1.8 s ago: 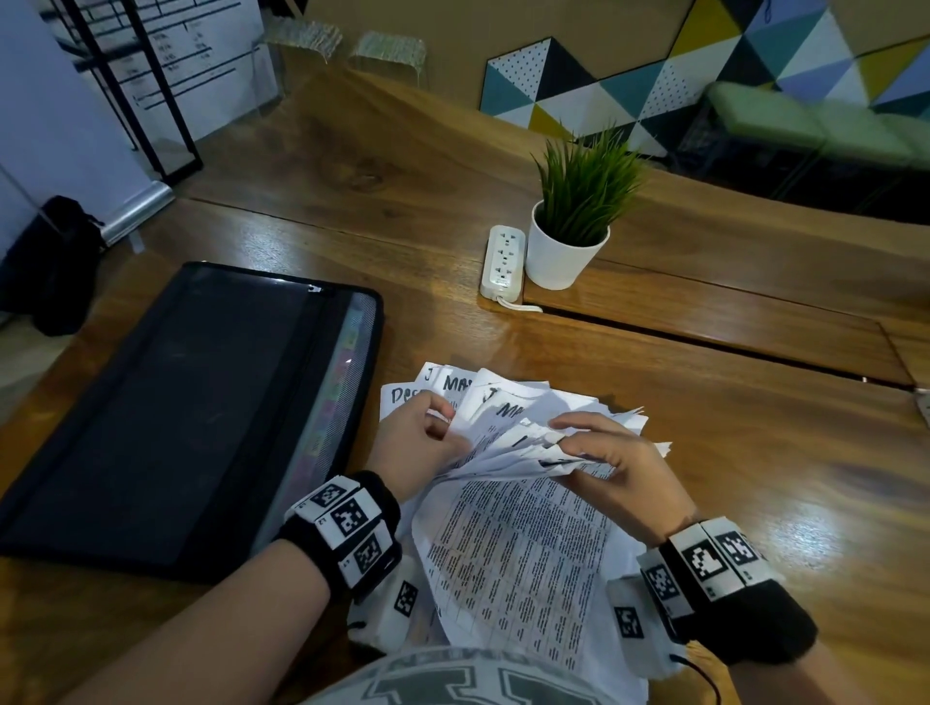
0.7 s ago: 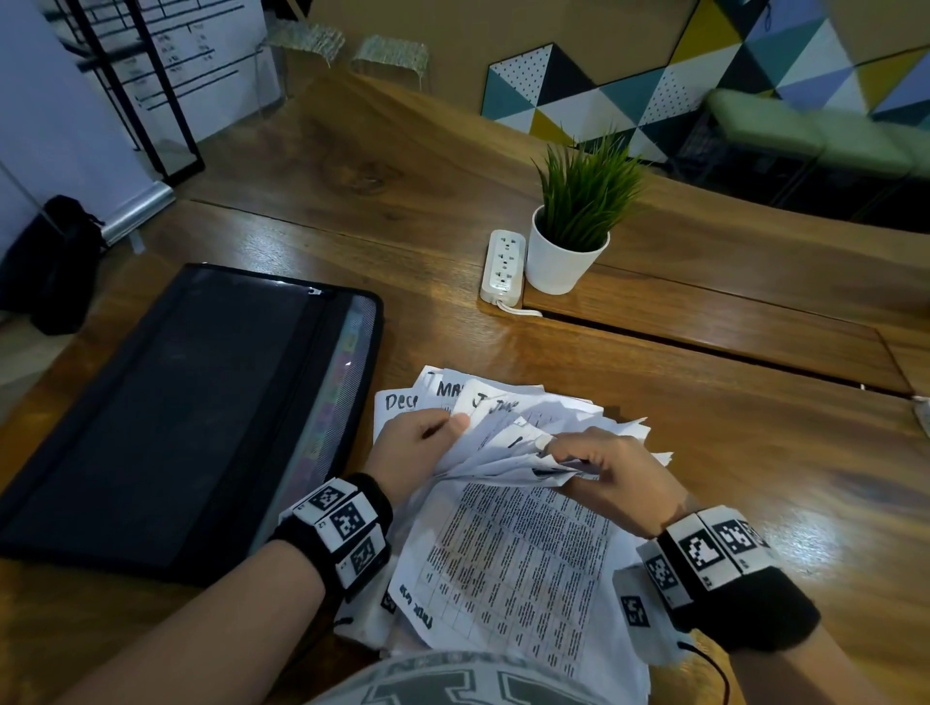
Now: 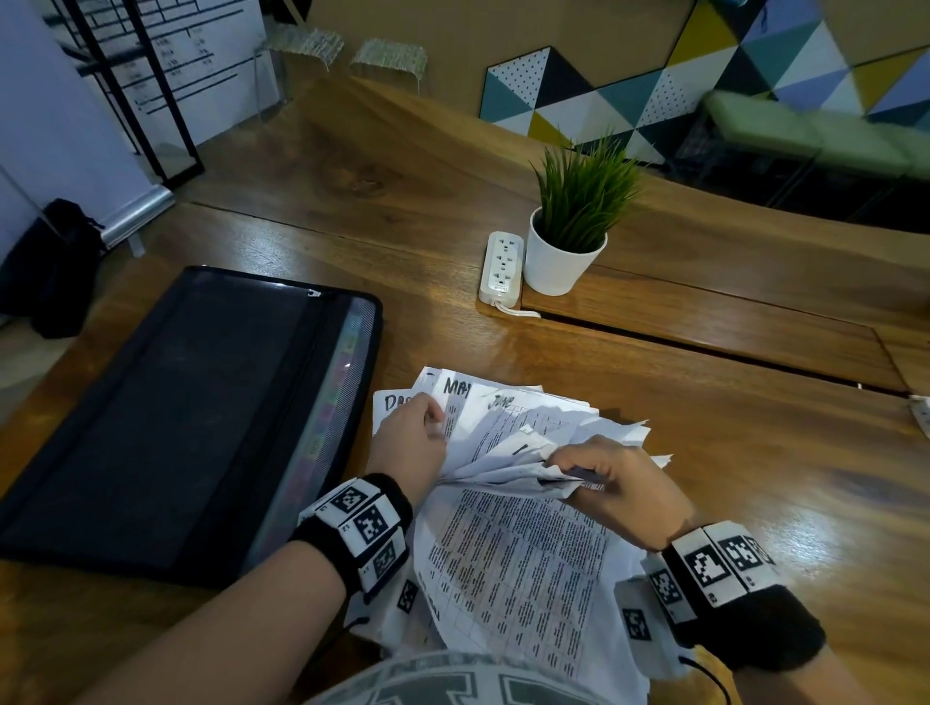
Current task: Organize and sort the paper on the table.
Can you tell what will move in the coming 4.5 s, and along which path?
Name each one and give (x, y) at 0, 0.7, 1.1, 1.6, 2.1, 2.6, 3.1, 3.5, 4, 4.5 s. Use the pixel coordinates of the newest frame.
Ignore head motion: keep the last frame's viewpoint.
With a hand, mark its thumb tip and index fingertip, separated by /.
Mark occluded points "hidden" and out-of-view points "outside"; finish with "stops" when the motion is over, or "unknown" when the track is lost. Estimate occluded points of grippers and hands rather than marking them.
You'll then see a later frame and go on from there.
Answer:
stack of printed papers: (516, 541) (508, 542) (510, 557) (522, 571) (520, 565) (519, 555) (515, 557) (509, 540) (586, 694) (548, 540)
printed sheet marked May: (456, 400) (383, 331) (387, 234) (503, 305) (531, 413) (542, 380) (515, 304) (483, 148) (504, 392) (471, 378)
printed sheet marked May: hidden hidden hidden hidden hidden (515, 423) (513, 391) (480, 222) (513, 407) (466, 437)
left hand: (432, 430)/(446, 420) (309, 280)/(336, 258) (290, 193)/(315, 155) (404, 255)/(423, 206) (527, 444)/(529, 416) (516, 427)/(517, 420) (460, 317)/(469, 322) outside (401, 283)/(404, 286) (466, 437)/(448, 384)
right hand: (558, 491)/(550, 490) (543, 468)/(552, 470) (555, 476)/(559, 475) (572, 497)/(568, 485) (574, 491)/(569, 475) (564, 492)/(575, 495) (555, 469)/(559, 464) (529, 436)/(520, 405) (751, 604)/(717, 610) (572, 416)/(556, 406)

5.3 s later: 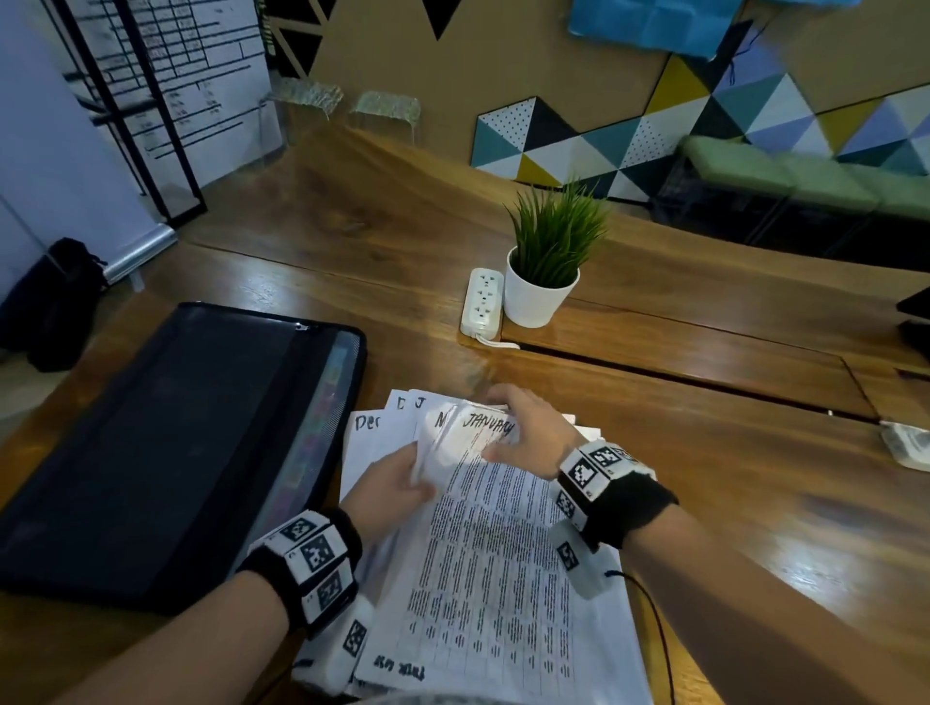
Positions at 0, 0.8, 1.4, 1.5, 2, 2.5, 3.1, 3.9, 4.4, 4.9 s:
stack of printed papers: (491, 560) (448, 582) (449, 594) (441, 620) (450, 619) (447, 610) (430, 610) (425, 594) stops
left hand: (436, 482)/(450, 462) (393, 490)/(402, 498) (385, 484)/(386, 482) (385, 480)/(388, 477) (397, 481)/(392, 472) (399, 485)/(403, 484) (425, 479)/(427, 472) (429, 487)/(440, 484) (412, 466)/(411, 434) (413, 463)/(405, 444)
right hand: (483, 453)/(487, 398) (477, 471)/(475, 457) (496, 505)/(477, 479) (489, 535)/(467, 510) (494, 537)/(469, 525) (508, 548)/(485, 523) (504, 546)/(468, 527) (483, 519)/(461, 508) (492, 529)/(462, 508) (475, 519)/(451, 494)

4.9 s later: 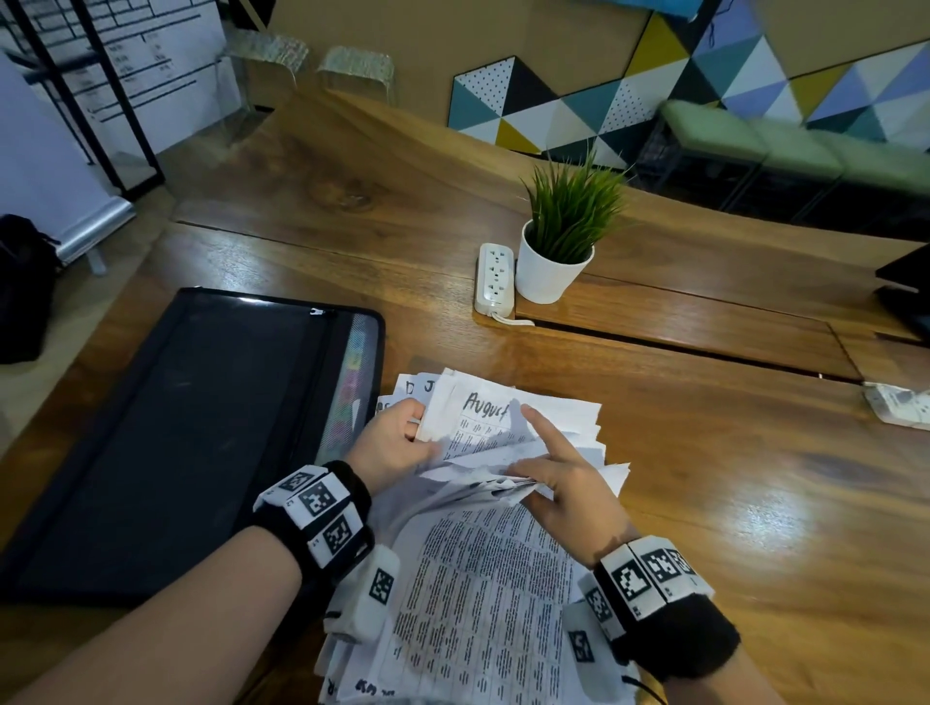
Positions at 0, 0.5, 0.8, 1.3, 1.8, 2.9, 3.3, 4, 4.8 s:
stack of printed papers: (480, 567) (486, 565) (480, 568) (478, 565) (478, 563) (482, 573) (480, 570) (483, 564) (487, 525)
printed sheets marked June: hidden hidden hidden (446, 410) (428, 406) (440, 403) (467, 418) (473, 425) (315, 263)
left hand: (452, 446)/(441, 427) (454, 424)/(442, 436) (440, 441)/(443, 433) (463, 451)/(448, 451) (430, 435)/(427, 372) (435, 440)/(431, 449) (463, 462)/(475, 461) (417, 455)/(447, 459) (221, 237)/(261, 235)
right hand: (521, 498)/(497, 475) (527, 493)/(506, 478) (535, 495)/(506, 478) (513, 487)/(493, 470) (523, 491)/(507, 471) (527, 495)/(502, 480) (518, 490)/(494, 473) (523, 495)/(497, 481) (489, 420)/(476, 400)

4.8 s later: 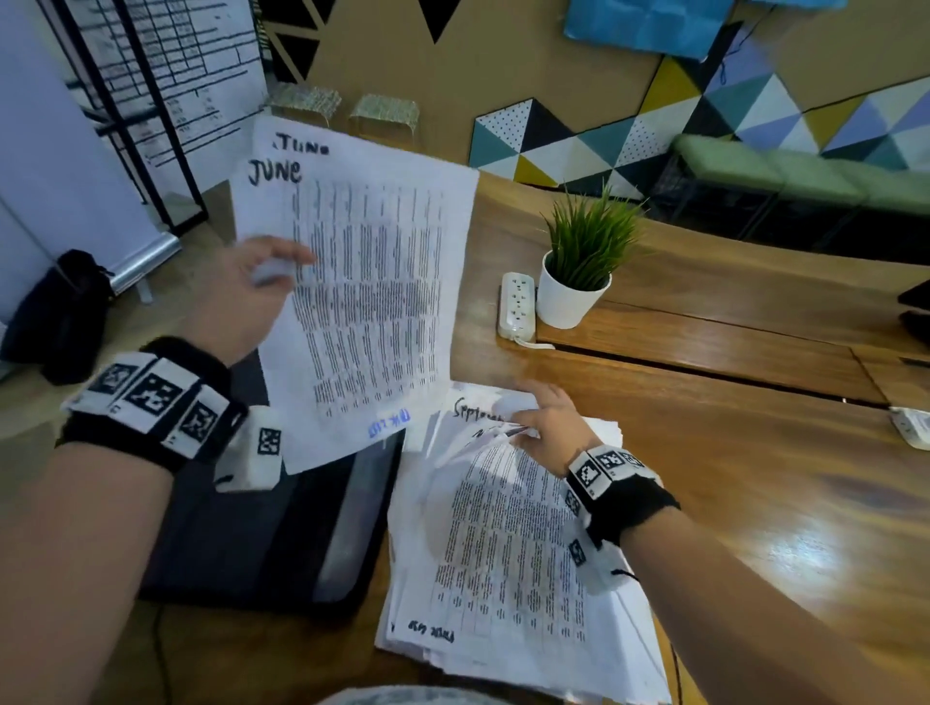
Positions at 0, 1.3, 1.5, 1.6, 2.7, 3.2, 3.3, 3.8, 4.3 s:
stack of printed papers: (511, 538) (522, 550) (520, 546) (522, 553) (517, 569) (520, 568) (517, 569) (513, 567) (513, 555)
printed sheets marked June: (360, 291) hidden hidden hidden (520, 426) hidden hidden hidden hidden
left hand: (283, 269)/(317, 267) (469, 476)/(474, 470) (471, 467)/(462, 474) (476, 471)/(467, 468) (495, 501)/(484, 499) (453, 441)/(447, 434) (444, 444)/(441, 426) (465, 460)/(468, 462) (492, 463)/(496, 452)
right hand: (513, 437)/(501, 417) (533, 435)/(525, 410) (530, 437)/(536, 405) (529, 448)/(536, 412) (537, 484)/(538, 414) (547, 508)/(536, 500) (551, 511)/(534, 504) (540, 498)/(525, 484) (534, 488)/(523, 466)

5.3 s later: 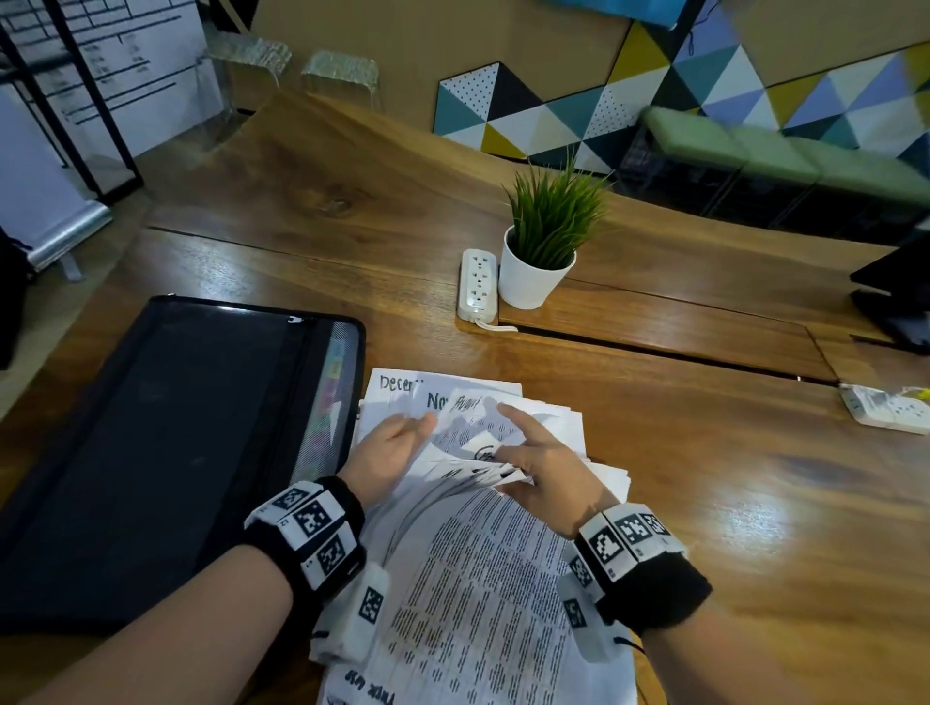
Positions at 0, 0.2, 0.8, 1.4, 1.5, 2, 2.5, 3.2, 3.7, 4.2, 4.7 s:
left hand: (433, 417)/(441, 422) (427, 443)/(412, 407) (421, 411)/(424, 448) (439, 425)/(463, 450) (422, 413)/(446, 433) (424, 457)/(433, 463) (427, 414)/(426, 413) (397, 430)/(392, 436) (454, 451)/(478, 468) (420, 432)/(416, 452) (448, 453)/(434, 443)
right hand: (503, 486)/(487, 467) (513, 487)/(496, 468) (501, 473)/(496, 461) (500, 482)/(493, 469) (505, 485)/(494, 467) (526, 509)/(506, 479) (524, 501)/(503, 480) (517, 493)/(500, 479) (504, 503)/(497, 494) (515, 507)/(499, 495) (524, 513)/(507, 498)

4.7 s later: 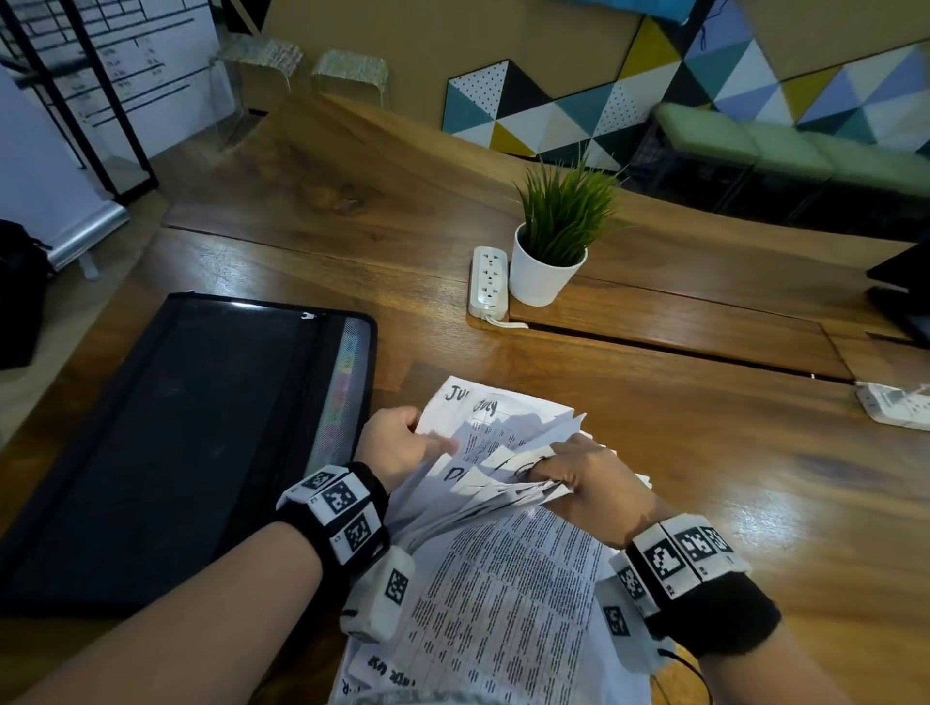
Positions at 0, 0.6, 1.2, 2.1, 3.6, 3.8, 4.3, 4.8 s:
stack of printed papers: (494, 564) (488, 563) (485, 542) (492, 538) (579, 434) (567, 432) (572, 463) (603, 423)
printed sheets marked July: (491, 424) (416, 371) (271, 218) hidden hidden hidden hidden hidden
left hand: (460, 448)/(446, 437) (352, 333)/(355, 334) (125, 137)/(129, 185) (448, 476)/(443, 454) (529, 387)/(522, 366) (509, 394)/(515, 382) (514, 382)/(518, 370) (539, 408)/(530, 398)
right hand: (536, 507)/(519, 492) (509, 457)/(500, 442) (532, 436)/(515, 414) (505, 420)/(509, 385) (646, 418)/(659, 386) (635, 407)/(649, 391) (702, 393)/(788, 317) (640, 438)/(666, 412)

